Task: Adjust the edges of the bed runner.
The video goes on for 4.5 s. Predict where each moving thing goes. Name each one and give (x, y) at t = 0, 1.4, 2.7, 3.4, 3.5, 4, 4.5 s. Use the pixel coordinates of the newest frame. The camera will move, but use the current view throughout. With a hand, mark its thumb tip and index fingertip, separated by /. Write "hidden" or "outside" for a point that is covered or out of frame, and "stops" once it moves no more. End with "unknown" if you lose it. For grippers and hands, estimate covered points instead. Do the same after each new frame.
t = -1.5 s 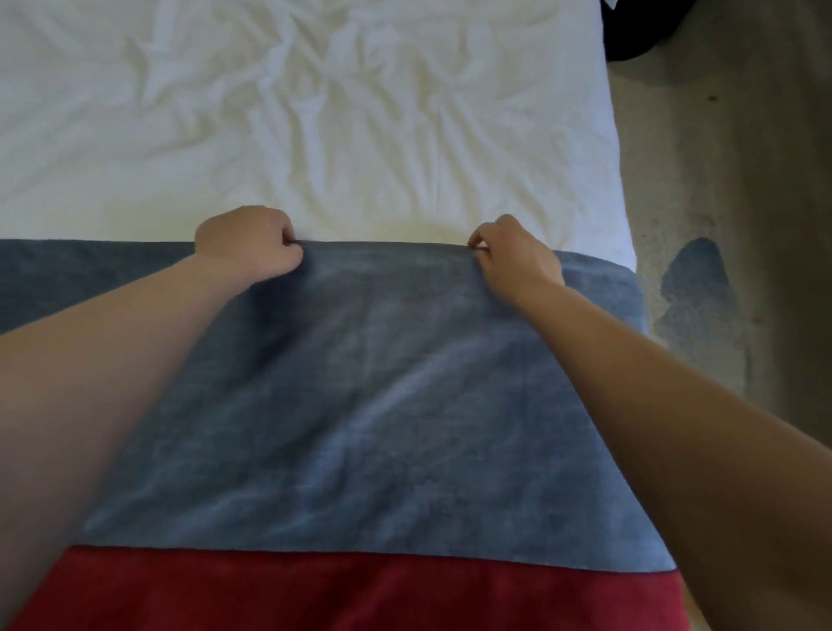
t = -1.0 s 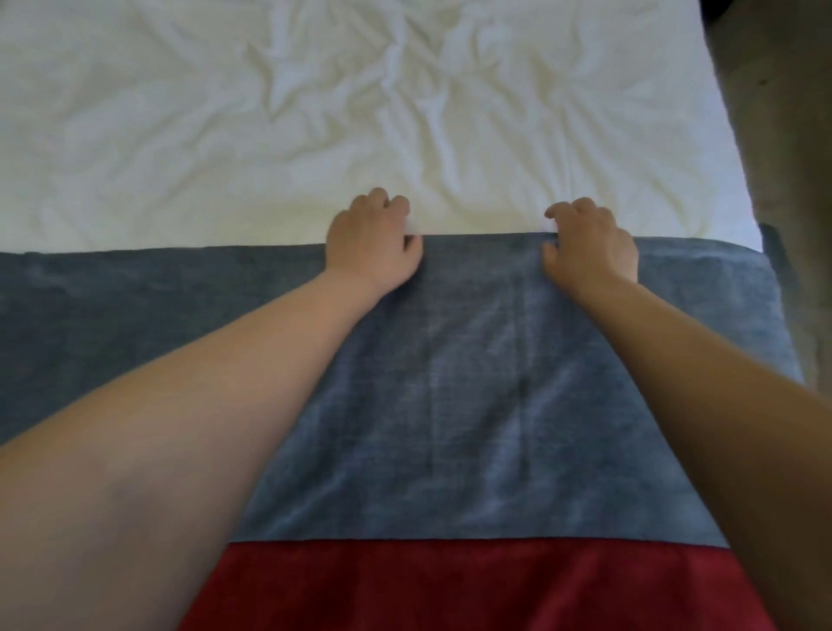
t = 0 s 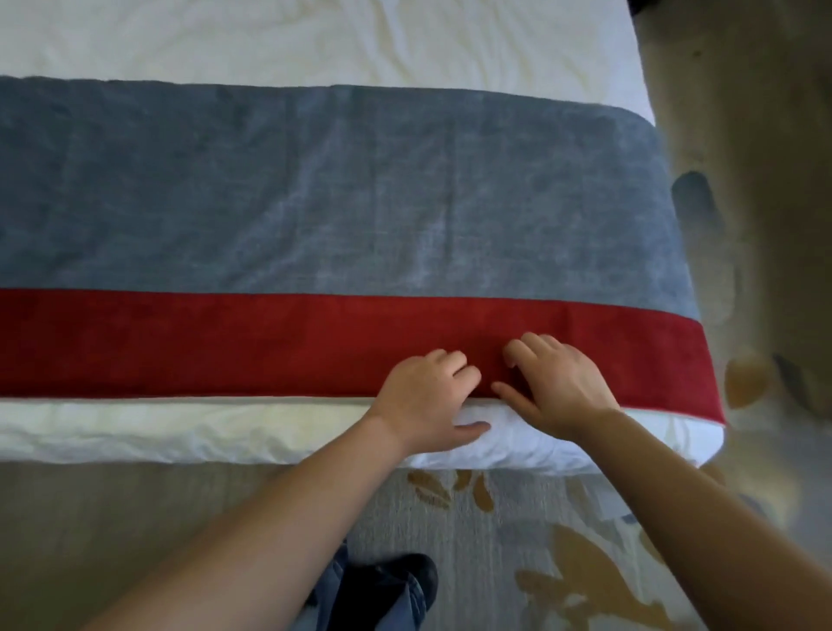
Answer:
blue-gray and red bed runner: (338, 241) (359, 250) (194, 245) (131, 244) (123, 248) (43, 248) outside
left hand: (483, 418)/(462, 392) (543, 422)/(547, 417) (71, 406)/(76, 404) outside outside outside outside
right hand: (495, 384)/(515, 370) (662, 426)/(661, 415) (214, 401)/(199, 399) (60, 399)/(50, 398) (59, 405)/(51, 403) outside outside

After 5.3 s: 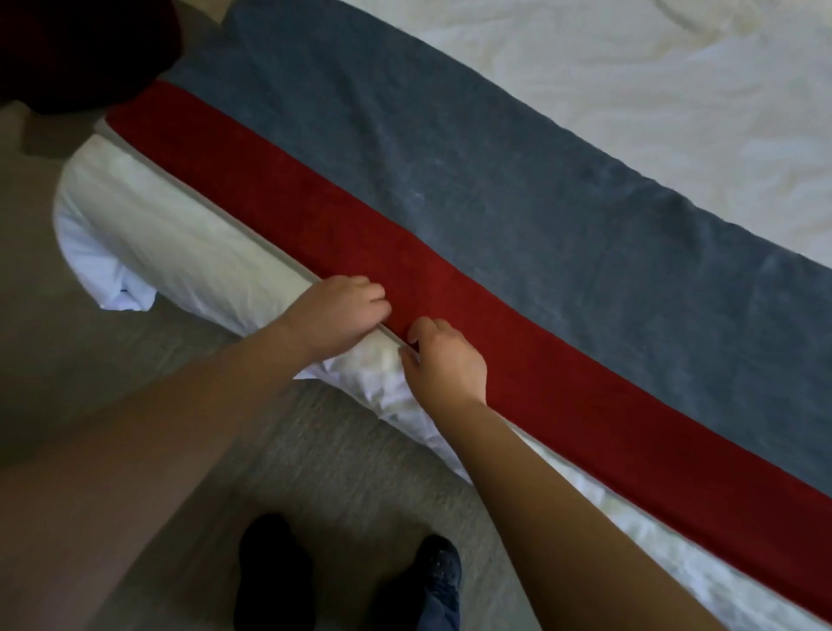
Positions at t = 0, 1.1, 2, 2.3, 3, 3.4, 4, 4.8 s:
blue-gray and red bed runner: (501, 267) (405, 206) (365, 180) (336, 175) (304, 157) (308, 160) (343, 172) (364, 161)
left hand: (365, 316)/(371, 318) (225, 233)/(224, 241) (161, 191)/(163, 193) (112, 164)/(113, 167) (64, 146)/(75, 143) (49, 152)/(49, 149) (131, 203)/(127, 200) (232, 49)/(240, 21)
right hand: (405, 341)/(412, 334) (290, 273)/(304, 283) (196, 210)/(212, 209) (190, 204)/(197, 204) (150, 180)/(156, 184) (149, 192)/(148, 191) (207, 218)/(205, 215) (266, 73)/(299, 63)

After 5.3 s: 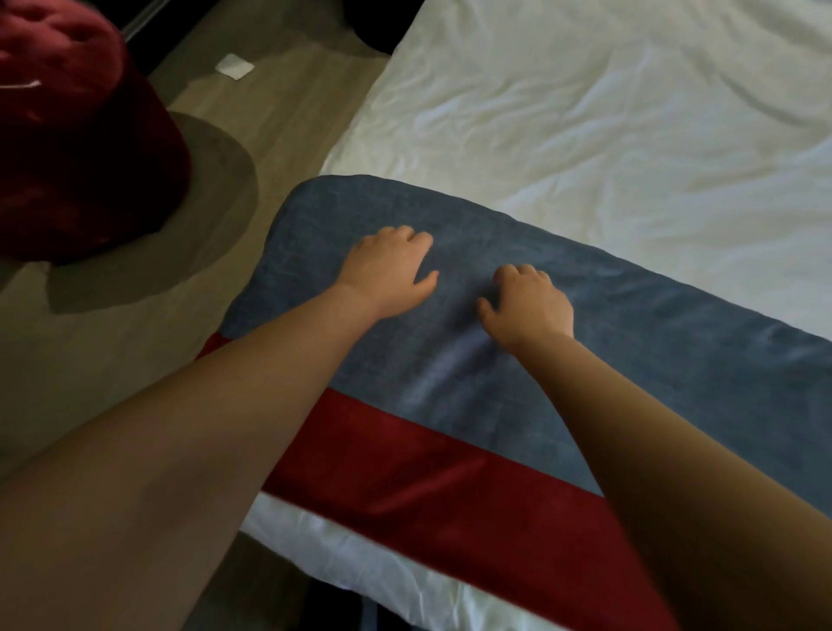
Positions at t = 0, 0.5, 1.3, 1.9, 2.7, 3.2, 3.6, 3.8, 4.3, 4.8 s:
blue-gray and red bed runner: (520, 397) (520, 397) (410, 344) (405, 321) (385, 305) (367, 312) (364, 302) (369, 306) (404, 326) (433, 338)
left hand: (436, 269)/(422, 245) (426, 205)/(433, 198) (416, 203)/(409, 192) (387, 159)/(383, 163) (341, 145)/(341, 162) (334, 171)/(335, 169) (318, 154)/(330, 151) (313, 149)/(312, 151) (407, 173)/(402, 170) (439, 169)/(425, 176)
right hand: (481, 294)/(500, 282) (486, 233)/(492, 225) (431, 186)/(445, 214) (425, 181)/(432, 183) (399, 152)/(409, 177) (352, 169)/(353, 172) (369, 160)/(371, 163) (378, 165)/(389, 169) (446, 194)/(456, 198) (505, 219)/(515, 216)

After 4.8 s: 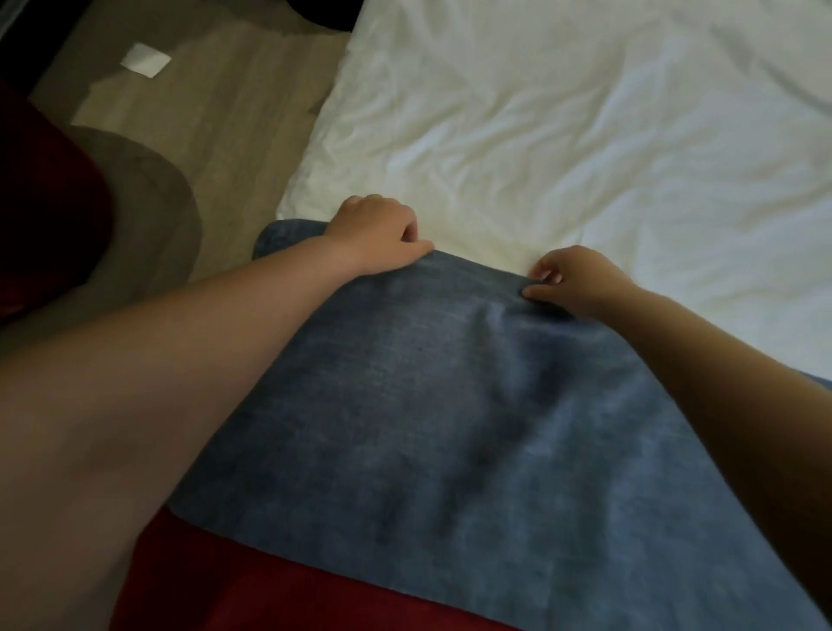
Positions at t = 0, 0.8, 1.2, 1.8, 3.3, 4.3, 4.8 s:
blue-gray and red bed runner: (449, 462) (586, 493) (655, 510) (703, 523) outside outside outside
left hand: (431, 241)/(412, 247) (608, 295)/(596, 293) (651, 305)/(633, 307) (723, 328)/(717, 328) outside outside outside
right hand: (520, 292)/(533, 290) (672, 309)/(681, 324) (739, 333)/(744, 340) (797, 345)/(801, 352) outside outside outside

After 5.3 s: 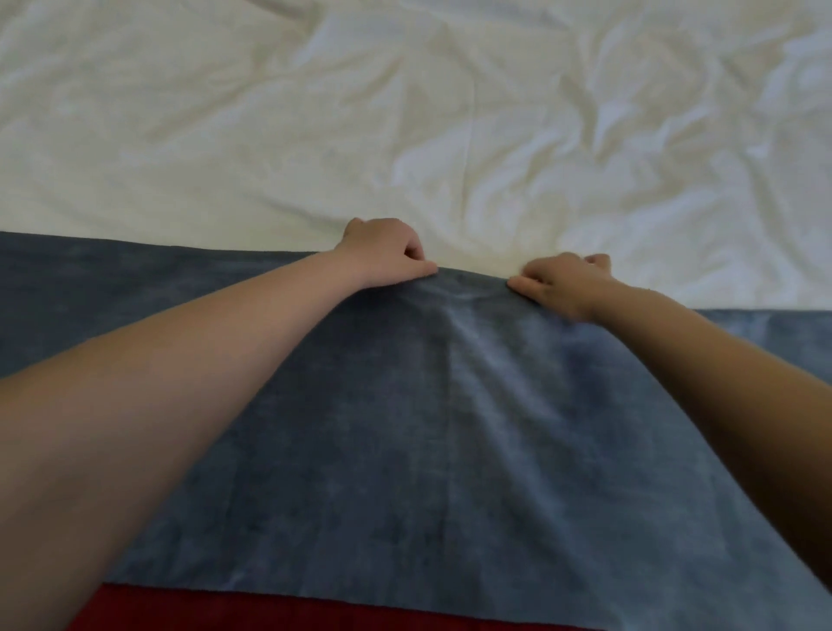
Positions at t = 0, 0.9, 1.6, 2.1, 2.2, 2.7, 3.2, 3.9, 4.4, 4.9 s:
blue-gray and red bed runner: (429, 449) (535, 467) (539, 457) (643, 463) (683, 466) (746, 470) (786, 477) outside outside outside
left hand: (438, 261)/(417, 273) (546, 273)/(537, 276) (592, 273)/(575, 277) (691, 284)/(667, 288) (711, 291)/(697, 291) (743, 286)/(721, 291) (793, 287)/(763, 297) outside outside outside
right hand: (506, 272)/(533, 295) (605, 273)/(615, 287) (667, 282)/(676, 292) (714, 287)/(738, 305) (743, 291)/(764, 309) (801, 296)/(809, 312) (823, 296)/outside outside outside outside

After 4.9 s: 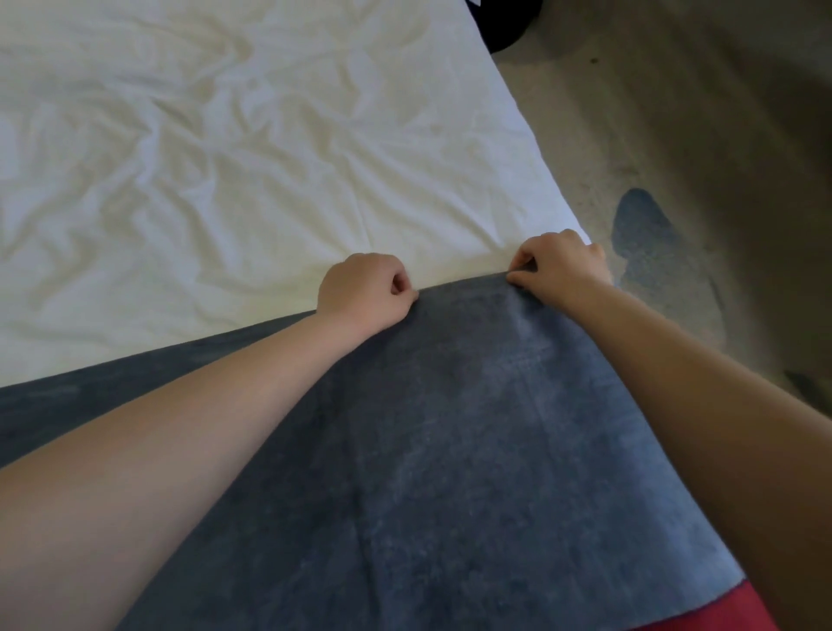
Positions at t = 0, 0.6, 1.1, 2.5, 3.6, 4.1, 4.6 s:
blue-gray and red bed runner: (403, 468) (359, 475) (359, 475) outside outside outside outside
left hand: (412, 284)/(409, 295) (326, 234)/(320, 221) (25, 407)/(35, 354) outside outside outside outside
right hand: (511, 267)/(515, 272) (512, 255)/(525, 223) (244, 383)/(279, 329) outside outside outside outside

